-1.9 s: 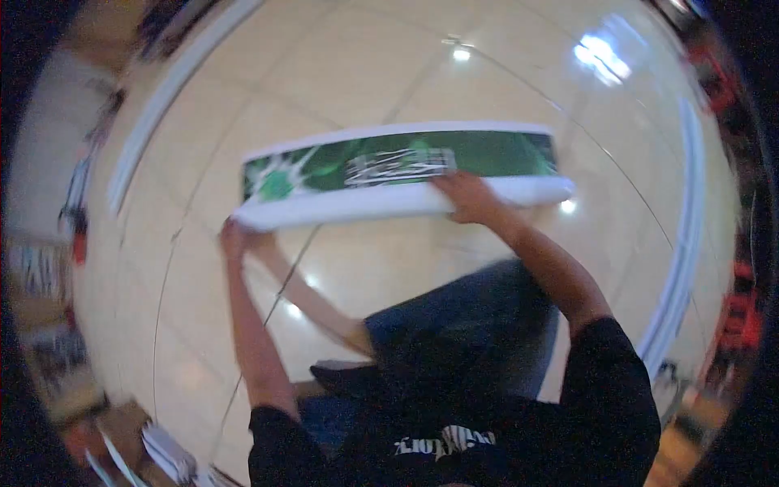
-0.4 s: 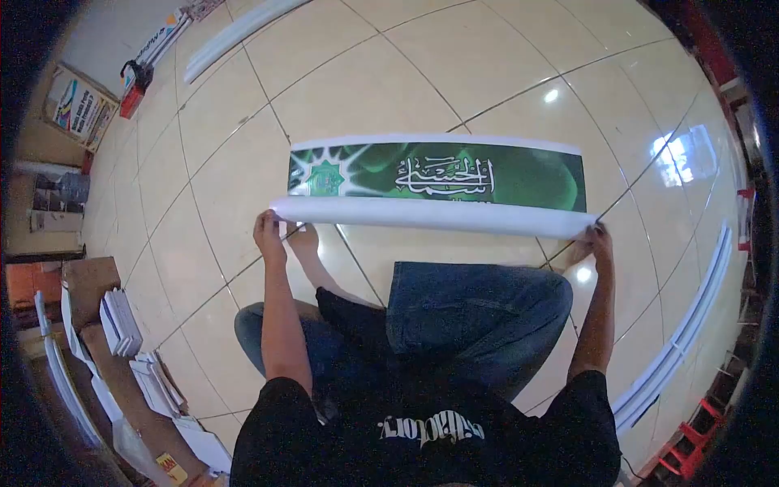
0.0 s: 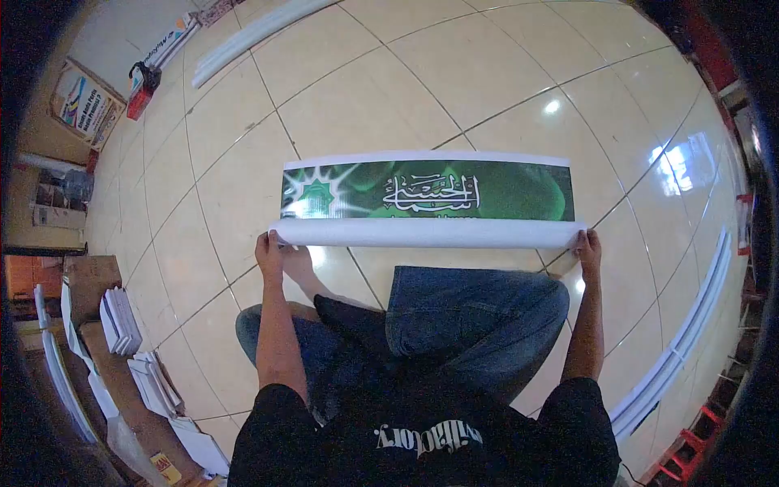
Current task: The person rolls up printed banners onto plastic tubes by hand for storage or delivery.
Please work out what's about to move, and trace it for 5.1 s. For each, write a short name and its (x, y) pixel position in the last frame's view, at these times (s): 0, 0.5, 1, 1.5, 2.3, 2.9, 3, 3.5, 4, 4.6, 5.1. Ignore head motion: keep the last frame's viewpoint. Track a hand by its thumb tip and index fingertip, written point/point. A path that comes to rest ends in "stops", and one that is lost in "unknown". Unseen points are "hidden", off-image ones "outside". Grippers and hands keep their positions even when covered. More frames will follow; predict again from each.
green banner with Arabic calligraphy: (427, 209) (423, 198) (421, 185) (444, 161) (468, 67) outside outside stops
large purple job vacancy banner: (262, 34) (262, 34) (262, 34) (262, 34) (262, 34) (262, 34) (262, 34) (262, 34) (289, 6) (285, 13) (283, 14)
left hand: (273, 234)/(275, 235) (310, 211)/(300, 189) (302, 186)/(298, 177) (339, 240)/(324, 234) (347, 82)/(342, 79) (351, 61)/(341, 58) (353, 62)/(342, 60) (349, 57)/(341, 53) (341, 65)/(331, 60) stops
right hand: (581, 233)/(577, 236) (535, 230)/(540, 196) (540, 182)/(555, 176) (443, 167)/(464, 143) (428, 165)/(430, 139) (470, 14)/outside outside outside outside (350, 46)/(353, 32) (308, 12)/(305, 2)

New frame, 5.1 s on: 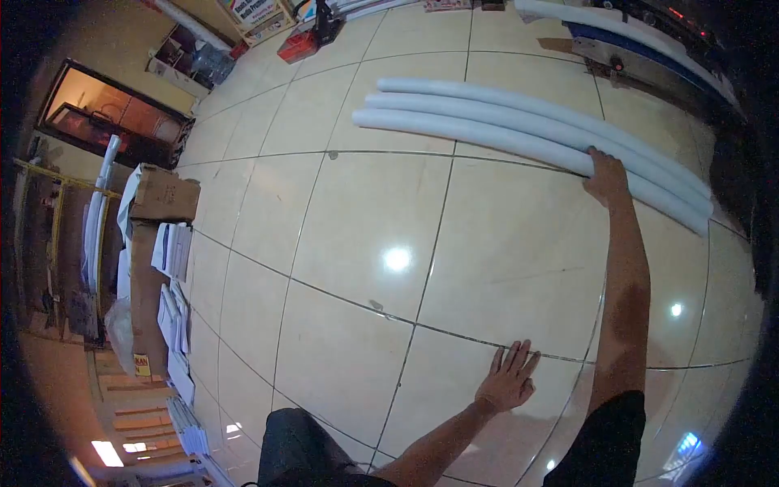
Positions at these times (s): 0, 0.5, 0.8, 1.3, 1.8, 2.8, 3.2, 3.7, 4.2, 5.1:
large purple job vacancy banner: (548, 151) (532, 283) (569, 371) outside outside outside outside outside outside hidden
left hand: (529, 380)/(535, 352) (529, 382)/(534, 355) (524, 382)/(529, 365) outside/(441, 469) unknown
right hand: (581, 182)/(587, 154) (560, 351)/(570, 317) (560, 477)/(577, 461) outside unknown

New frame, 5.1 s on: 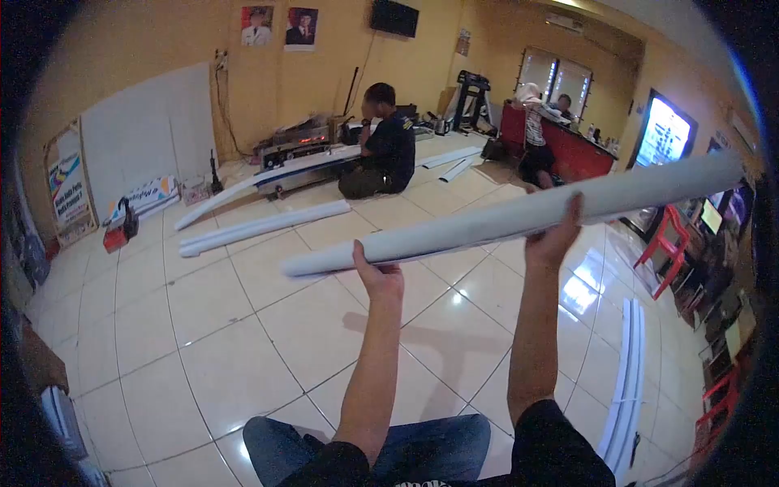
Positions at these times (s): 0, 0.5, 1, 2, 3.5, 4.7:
large purple job vacancy banner: (499, 222) (467, 371) (511, 310) (506, 299) (426, 342) (456, 335)
left hand: (346, 248)/(368, 239) (334, 325)/(353, 313) (447, 248)/(452, 252) (322, 358)/(317, 351) (281, 467)/(281, 464) (321, 422)/(321, 411)
right hand: (582, 202)/(577, 183) (570, 414)/(568, 400) (566, 371)/(570, 369) (431, 412)/(430, 401) (381, 457)/(369, 449) (388, 423)/(380, 415)

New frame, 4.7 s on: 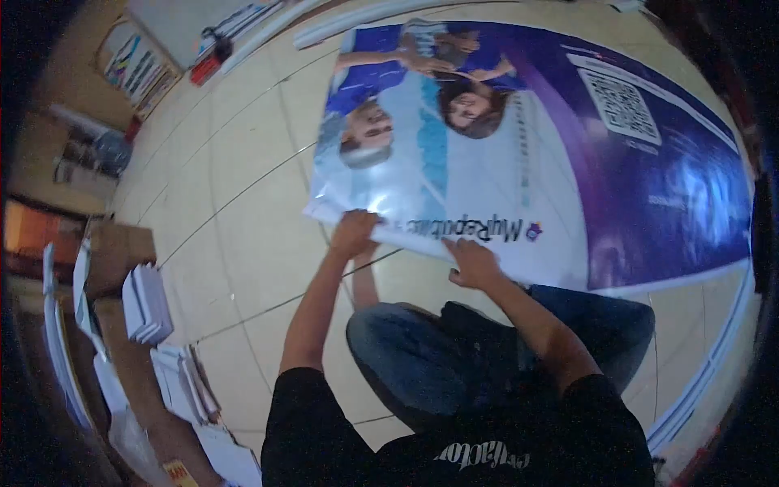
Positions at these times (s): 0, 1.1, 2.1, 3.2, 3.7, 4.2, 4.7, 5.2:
large purple job vacancy banner: (596, 164) (588, 160) (602, 155) (671, 163) (681, 168) (625, 153) (622, 144) (629, 143)
left hand: (375, 237)/(378, 220) (355, 239)/(354, 219) (526, 233)/(523, 209) (575, 218)/(573, 185) (668, 241)/(665, 227) (673, 249)/(673, 237) (510, 120)/(492, 107) (458, 113)/(430, 107)
right hand: (461, 263)/(454, 247) (657, 210)/(662, 203) (610, 229)/(603, 222) (706, 254)/(709, 241) (716, 253)/(716, 242) (700, 194)/(702, 182) (647, 156)/(649, 140) (638, 151)/(642, 137)

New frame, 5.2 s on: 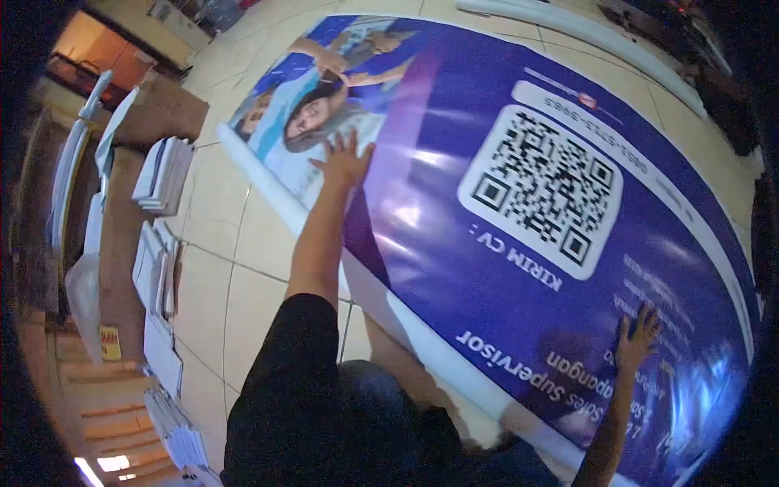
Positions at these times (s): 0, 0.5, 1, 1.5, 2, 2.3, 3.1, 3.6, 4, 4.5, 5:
large purple job vacancy banner: (633, 298) (682, 345) (713, 379) (713, 379) (714, 381) hidden (689, 375) (715, 406) hidden hidden hidden
left hand: (374, 147)/(353, 129) (506, 462)/(540, 430) unknown
right hand: (626, 321)/(648, 306) (635, 474)/(660, 455) outside outside outside unknown

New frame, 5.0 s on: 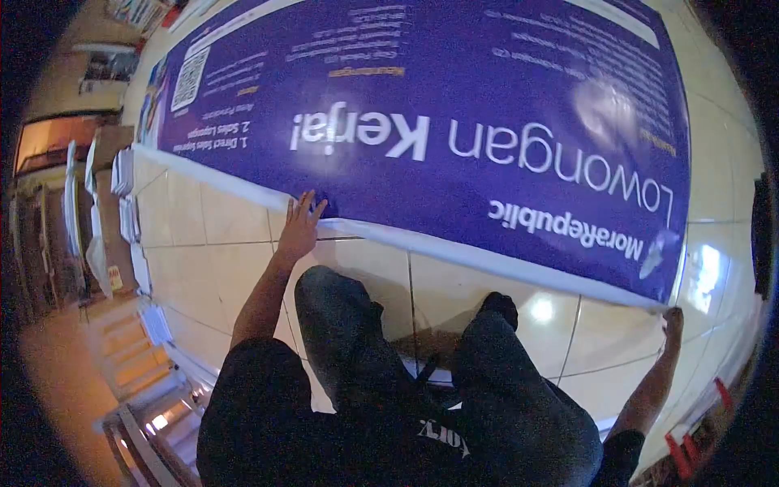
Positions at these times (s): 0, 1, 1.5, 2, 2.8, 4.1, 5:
large purple job vacancy banner: (316, 79) (289, 85) (301, 78) (322, 64) (329, 58) (301, 42) (318, 42)
left hand: (313, 227)/(322, 201) (236, 202)/(243, 180) (259, 189)/(271, 165) (274, 173)/(285, 161) (320, 164)/(331, 145) (271, 144)/(281, 118) (206, 141)/(213, 118)
right hand: (670, 310)/(670, 309) (573, 288)/(585, 264) (418, 204)/(423, 194) (469, 220)/(468, 193) (523, 202)/(520, 168) (521, 164)/(522, 128) (360, 115)/(362, 90)

